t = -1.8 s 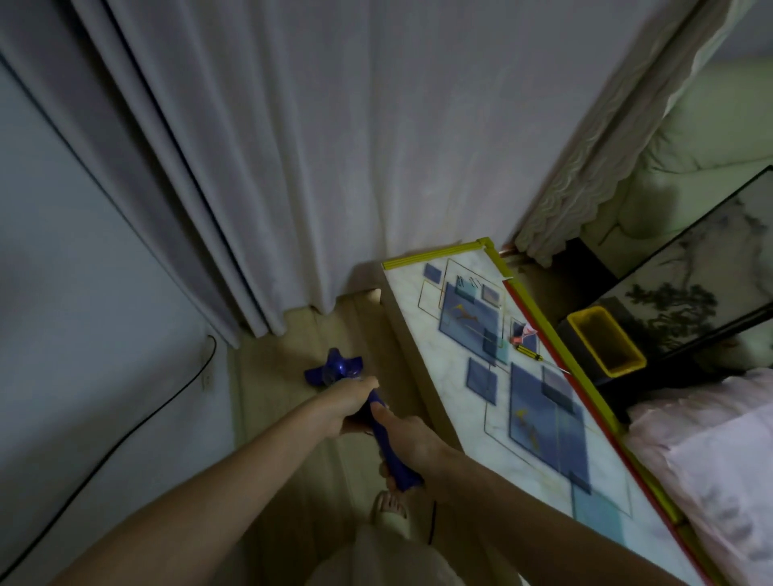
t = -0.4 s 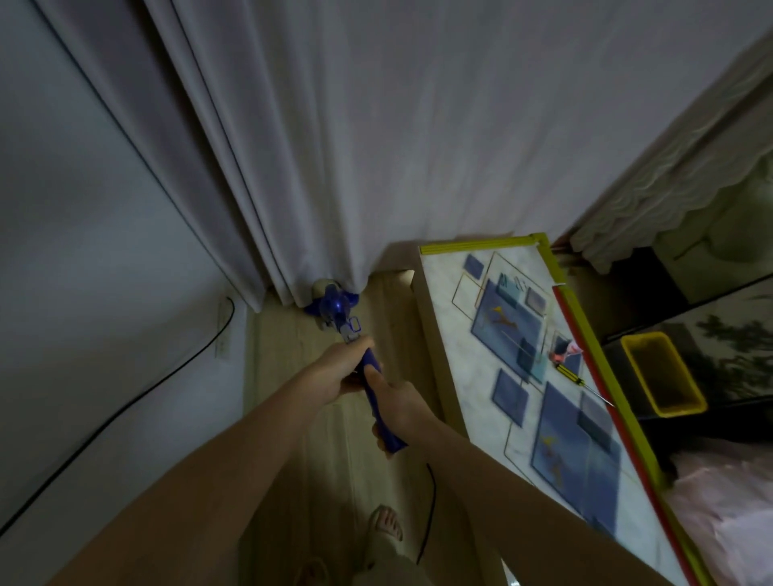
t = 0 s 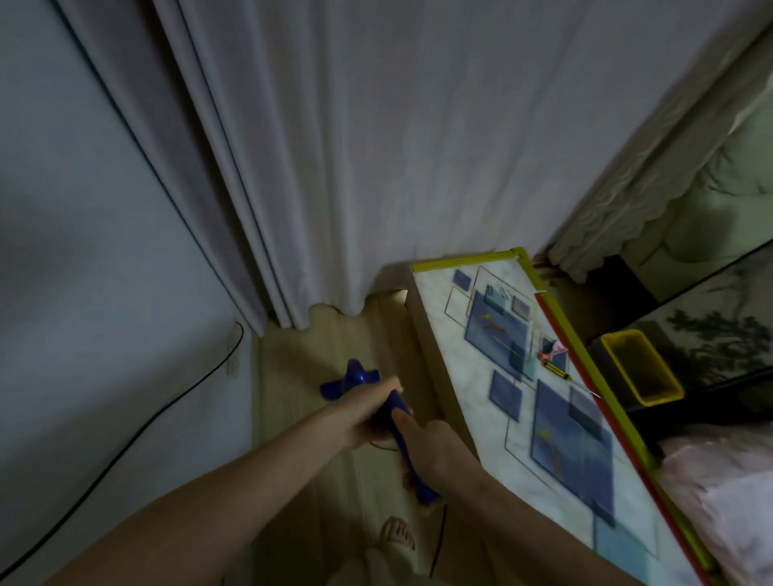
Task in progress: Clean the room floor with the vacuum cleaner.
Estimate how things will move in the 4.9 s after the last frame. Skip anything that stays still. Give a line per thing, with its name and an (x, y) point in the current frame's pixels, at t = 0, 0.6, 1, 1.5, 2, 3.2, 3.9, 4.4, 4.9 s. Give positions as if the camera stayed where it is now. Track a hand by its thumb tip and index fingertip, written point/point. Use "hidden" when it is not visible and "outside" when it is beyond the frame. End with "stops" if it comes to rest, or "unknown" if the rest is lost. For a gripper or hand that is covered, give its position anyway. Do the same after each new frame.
blue corded stick vacuum cleaner: (382, 408) (352, 420) (384, 333) (409, 339) (405, 409) (446, 416) (445, 392) (434, 471) (412, 394)
left hand: (407, 396)/(406, 403) (367, 407)/(366, 419) (398, 322)/(396, 335) (423, 331)/(423, 339) (423, 395)/(422, 412) (462, 411)/(464, 421) (456, 371)/(441, 376) (457, 451)/(450, 458) (430, 400)/(431, 411)
right hand: (395, 409)/(397, 450) (342, 430)/(321, 455) (388, 335)/(375, 364) (419, 344)/(411, 375) (406, 417)/(394, 453) (456, 427)/(441, 464) (460, 400)/(455, 435) (470, 492)/(469, 542) (435, 428)/(445, 463)

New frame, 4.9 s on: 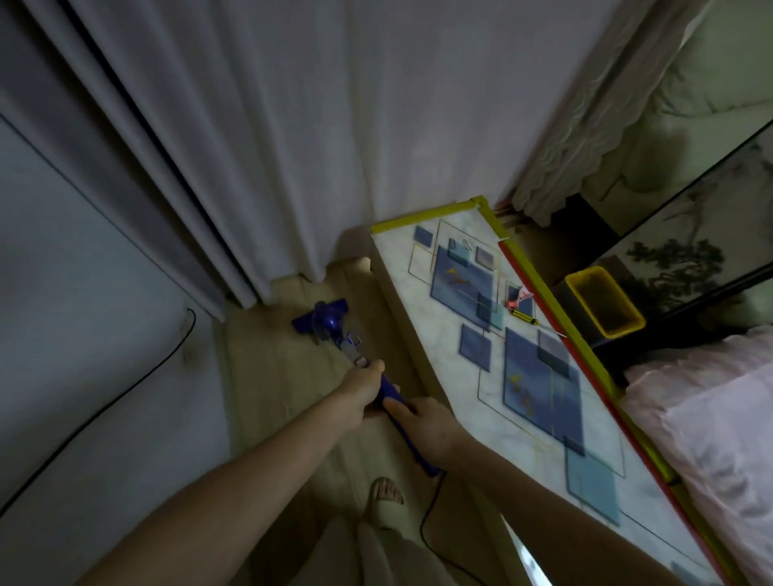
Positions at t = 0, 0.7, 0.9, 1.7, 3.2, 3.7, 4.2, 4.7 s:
blue corded stick vacuum cleaner: (361, 361) (307, 396) (314, 446) (301, 408) (445, 578) (355, 471) (269, 388) (327, 466)
left hand: (382, 365)/(385, 376) (316, 372)/(328, 391) (339, 412)/(343, 428) (317, 394)/(323, 407) (461, 524)/(459, 544) (382, 441)/(384, 453) (291, 378)/(295, 391) (349, 438)/(357, 454)
right hand: (385, 393)/(398, 428) (307, 414)/(320, 452) (329, 455)/(335, 501) (312, 432)/(316, 470) outside (384, 478)/(407, 521) (282, 402)/(302, 440) (351, 468)/(374, 522)

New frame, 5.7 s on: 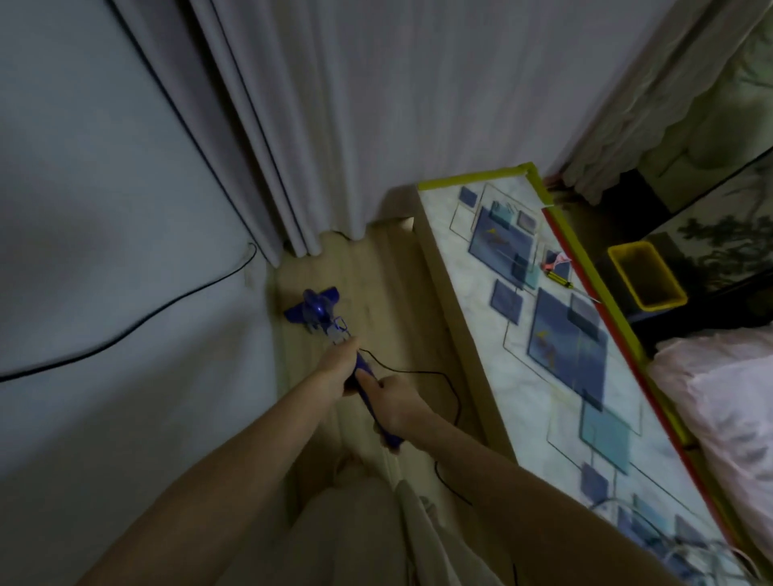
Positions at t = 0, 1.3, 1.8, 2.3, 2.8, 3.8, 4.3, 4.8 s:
blue corded stick vacuum cleaner: (348, 352) (394, 397) (383, 393) (380, 297) (419, 222) (495, 180) (429, 200) (373, 157)
left hand: (361, 340)/(368, 348) (417, 372)/(420, 390) (395, 361)/(400, 378) (397, 286)/(401, 301) (428, 213)/(437, 226) (514, 184)/(516, 213) (448, 224)/(433, 231) (374, 187)/(363, 187)
right hand: (357, 367)/(369, 407) (425, 403)/(436, 445) (398, 401)/(406, 451) (398, 300)/(398, 337) (430, 200)/(445, 236) (513, 160)/(507, 178) (439, 175)/(403, 186) (374, 130)/(346, 124)

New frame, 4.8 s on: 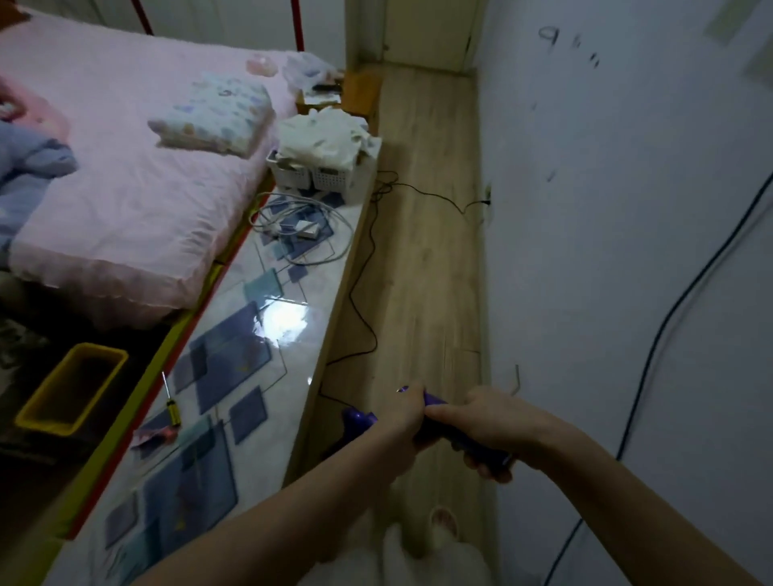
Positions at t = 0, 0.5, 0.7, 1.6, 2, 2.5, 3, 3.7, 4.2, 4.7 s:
blue corded stick vacuum cleaner: (420, 411) (422, 503) (452, 518) (477, 539) (496, 516) (499, 463) (438, 521) (380, 438) (408, 495) (398, 486)
left hand: (425, 389)/(433, 405) (442, 471)/(441, 489) (460, 479)/(464, 493) (498, 512)/(479, 514) (529, 515)/(509, 500) (526, 475)/(519, 467) (458, 496)/(455, 512) (396, 425)/(395, 433) (418, 467)/(417, 477) (416, 472)/(410, 478)
right hand: (423, 406)/(452, 443) (436, 513)/(457, 565) (467, 530)/(499, 573) outside outside (542, 533)/(540, 565) (460, 550)/outside (379, 459)/(373, 486) (409, 511)/(419, 545) (405, 524)/(401, 547)

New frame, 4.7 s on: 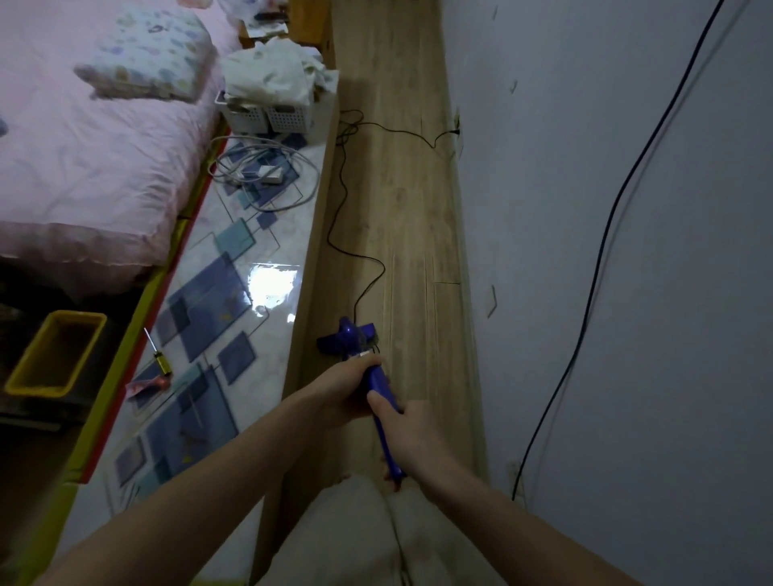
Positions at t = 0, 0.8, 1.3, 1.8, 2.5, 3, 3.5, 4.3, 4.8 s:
blue corded stick vacuum cleaner: (370, 370) (354, 336) (356, 393) (345, 360) (382, 353) (377, 306) (416, 317) (440, 290) (506, 346)
left hand: (386, 359)/(384, 370) (370, 330)/(366, 335) (370, 379)/(372, 388) (365, 353)/(359, 360) (402, 351)/(397, 359) (393, 310)/(389, 314) (432, 313)/(421, 319) (457, 291)/(455, 296) (525, 348)/(521, 354)
right hand: (373, 391)/(373, 413) (367, 356)/(367, 391) (347, 407)/(344, 443) (334, 380)/(322, 406) (383, 369)/(368, 401) (377, 327)/(371, 350) (416, 316)/(418, 343) (454, 307)/(453, 336) (525, 358)/(528, 393)

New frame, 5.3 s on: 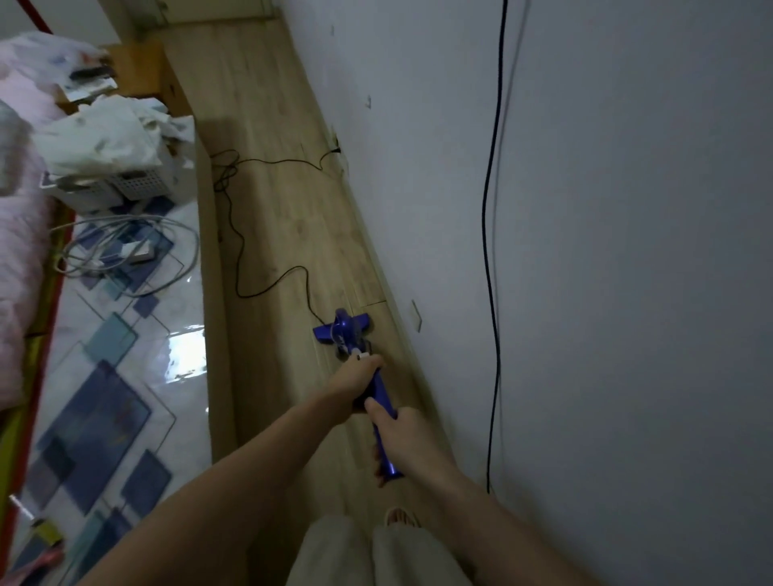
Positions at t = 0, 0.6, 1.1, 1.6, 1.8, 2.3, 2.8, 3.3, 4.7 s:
blue corded stick vacuum cleaner: (365, 367) (355, 330) (362, 376) (349, 390) (343, 377) (335, 347) (317, 378) (249, 456) (286, 427)
left hand: (387, 366)/(381, 368) (378, 335)/(372, 327) (395, 373)/(389, 370) (385, 382)/(360, 372) (384, 382)/(363, 365) (361, 362)/(357, 346) (352, 383)/(348, 374) (285, 442)/(282, 439) (314, 416)/(316, 409)
right hand: (369, 398)/(370, 425) (357, 380)/(372, 380) (394, 436)/(404, 426) (398, 458)/(405, 447) (390, 455)/(396, 447) (350, 426)/(360, 407) (354, 443)/(365, 423) (277, 521)/(289, 504) (282, 484)/(301, 483)

